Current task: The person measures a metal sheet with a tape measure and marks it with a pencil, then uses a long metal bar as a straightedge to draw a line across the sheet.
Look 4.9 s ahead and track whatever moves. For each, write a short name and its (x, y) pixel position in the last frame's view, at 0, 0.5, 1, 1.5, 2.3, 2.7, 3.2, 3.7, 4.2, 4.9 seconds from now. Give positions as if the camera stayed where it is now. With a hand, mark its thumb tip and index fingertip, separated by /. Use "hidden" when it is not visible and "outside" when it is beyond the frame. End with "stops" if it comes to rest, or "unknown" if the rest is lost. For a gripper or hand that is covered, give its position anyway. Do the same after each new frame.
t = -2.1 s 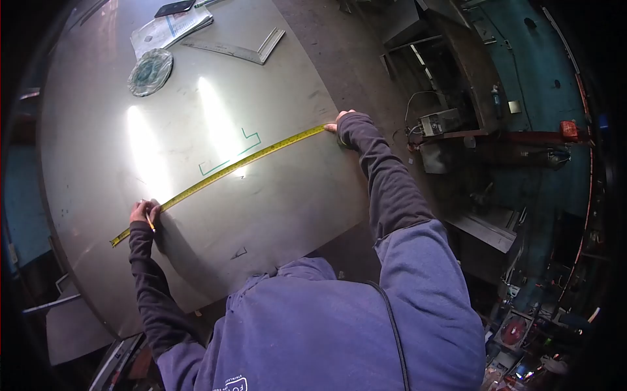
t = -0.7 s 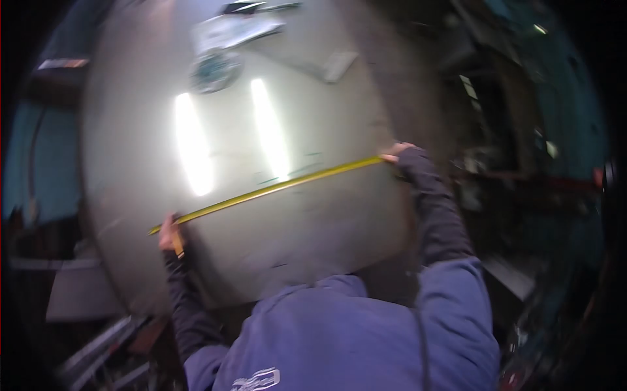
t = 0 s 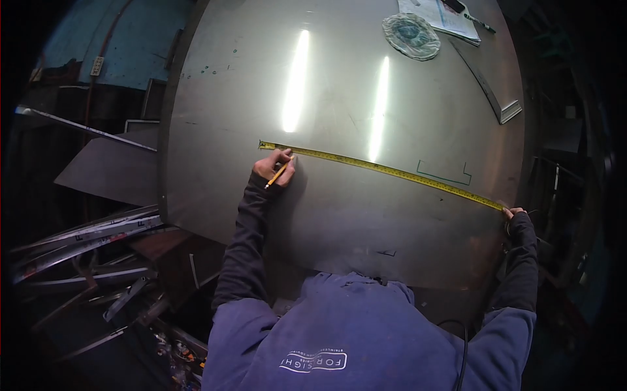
yellow and black tape measure: (387, 170) (384, 171) (385, 170) (395, 171) (448, 205) (370, 182) stops
yellow pencil: (277, 175) (278, 174) (275, 171) (272, 161) (262, 154) (254, 160) (266, 174) (274, 173) stops
left hand: (290, 161)/(286, 160) (289, 163)/(287, 161) (289, 161)/(284, 161) (288, 157)/(285, 156) (271, 145)/(269, 142) (261, 147)/(260, 142) (275, 164)/(272, 160) (285, 161)/(279, 161) stops
right hand: (504, 209)/(508, 214) (505, 209)/(508, 215) (505, 210)/(509, 216) (504, 209)/(508, 215) (363, 176)/(367, 161) (319, 159)/(318, 153) stops

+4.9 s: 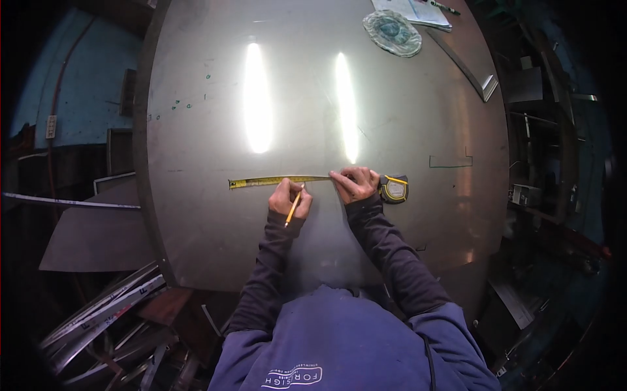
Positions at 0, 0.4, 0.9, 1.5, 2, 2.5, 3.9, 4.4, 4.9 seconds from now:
yellow and black tape measure: (394, 189) (394, 187) (394, 188) (393, 188) (406, 184) (416, 203) (416, 203) (416, 203) (361, 227)
yellow pencil: (294, 205) (283, 207) (289, 207) (286, 201) (220, 247) (223, 276) (339, 311) (289, 325) (341, 317)
left hand: (303, 190)/(295, 190) (297, 191)/(289, 191) (298, 190)/(290, 191) (299, 191)/(291, 190) (220, 227)/(229, 221) (217, 257)/(224, 245) (351, 296)/(350, 284) (292, 318)/(290, 309) (348, 315)/(341, 313)
right hand: (337, 182)/(334, 175) (336, 181)/(333, 174) (336, 181)/(334, 175) (336, 179)/(335, 174) (401, 187)/(407, 179) (406, 287)/(404, 290) (461, 271)/(452, 271) (425, 206)/(440, 175) (365, 234)/(348, 204)

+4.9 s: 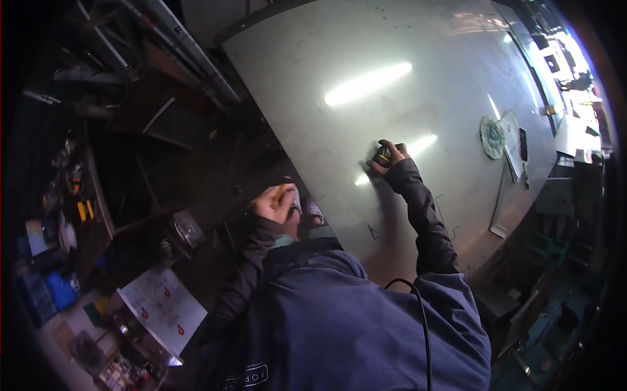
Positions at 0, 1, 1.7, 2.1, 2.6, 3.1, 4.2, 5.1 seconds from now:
yellow and black tape measure: (383, 156) (328, 193) (360, 138) stops
yellow pencil: (285, 189) (290, 183) (276, 169) (273, 188) (295, 200) (299, 197) (298, 197) (303, 192)
left hand: (292, 194)/(290, 185) (301, 183)/(304, 182) (296, 174)/(287, 170) (280, 178)/(287, 183) (302, 186)/(296, 186) (306, 181)/(299, 183) (306, 183)/(301, 183) (309, 179)/(304, 178)
right hand: (371, 169)/(386, 144) (328, 207)/(323, 178) (364, 156)/(351, 139) (366, 157)/(355, 139) stops

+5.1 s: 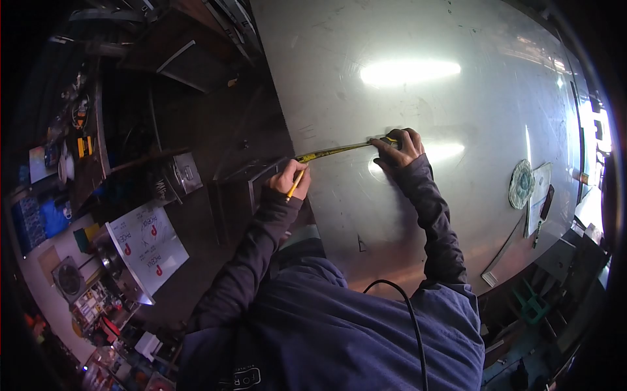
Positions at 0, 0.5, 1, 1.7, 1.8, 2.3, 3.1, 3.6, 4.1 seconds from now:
yellow and black tape measure: (384, 142) (385, 142) (383, 143) (293, 196) (296, 186) (335, 222) (374, 307) stops
yellow pencil: (295, 184) (289, 184) (283, 180) (226, 179) (232, 166) (347, 202) (374, 171) stops
left hand: (306, 170)/(301, 169) (306, 169)/(299, 168) (305, 188)/(302, 185) (237, 165)/(240, 156) (252, 155)/(252, 143) (351, 213)/(359, 216) (382, 184)/(394, 189) stops
right hand: (380, 162)/(374, 140) (380, 162)/(374, 140) (379, 162)/(373, 142) (307, 222)/(309, 215) (304, 214)/(311, 207) (307, 227)/(321, 224) (334, 317)/(330, 314) (338, 319)/(336, 316) (340, 317)/(336, 315)

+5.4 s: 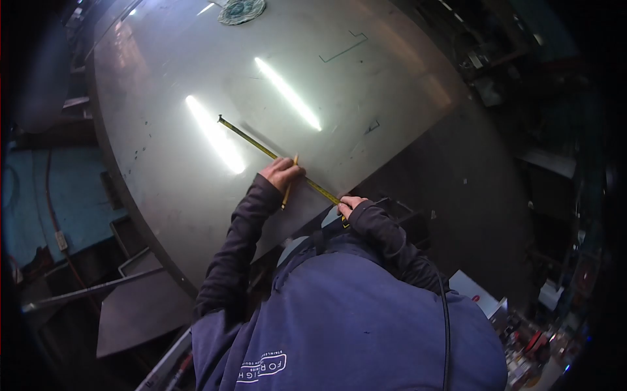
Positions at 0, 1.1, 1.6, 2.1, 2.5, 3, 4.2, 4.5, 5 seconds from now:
yellow and black tape measure: (312, 184) (304, 175) (300, 173) (298, 171) (295, 170) (285, 155) (275, 146) stops
yellow pencil: (289, 186) (283, 161) (277, 156) (276, 155) (276, 154) (208, 131) (224, 130) stops
left hand: (295, 178)/(303, 171) (295, 167)/(294, 162) (288, 162)/(288, 156) (287, 160)/(286, 155) (288, 159)/(290, 149) (225, 122)/(225, 118) (236, 126)/(244, 112) stops
right hand: (340, 205)/(342, 209) (328, 208)/(330, 207) (325, 206)/(328, 207) (323, 207)/(328, 209) (323, 208)/(329, 210) (324, 209)/(330, 216) stops

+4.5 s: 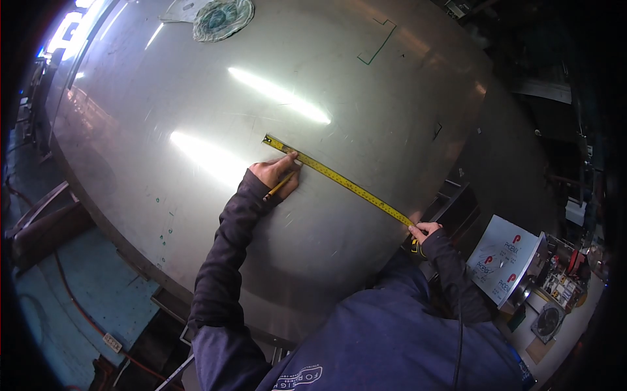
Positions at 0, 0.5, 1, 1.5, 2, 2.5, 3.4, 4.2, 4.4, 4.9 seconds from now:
yellow pencil: (279, 186) (280, 181) (274, 176) (272, 183) (273, 182) (270, 178) (262, 179) (265, 178) stops
left hand: (295, 176)/(298, 156) (295, 176)/(297, 156) (293, 171)/(292, 163) (290, 172)/(292, 157) (290, 171)/(291, 162) (289, 169)/(290, 161) (282, 172)/(281, 169) (285, 169)/(282, 167) stops

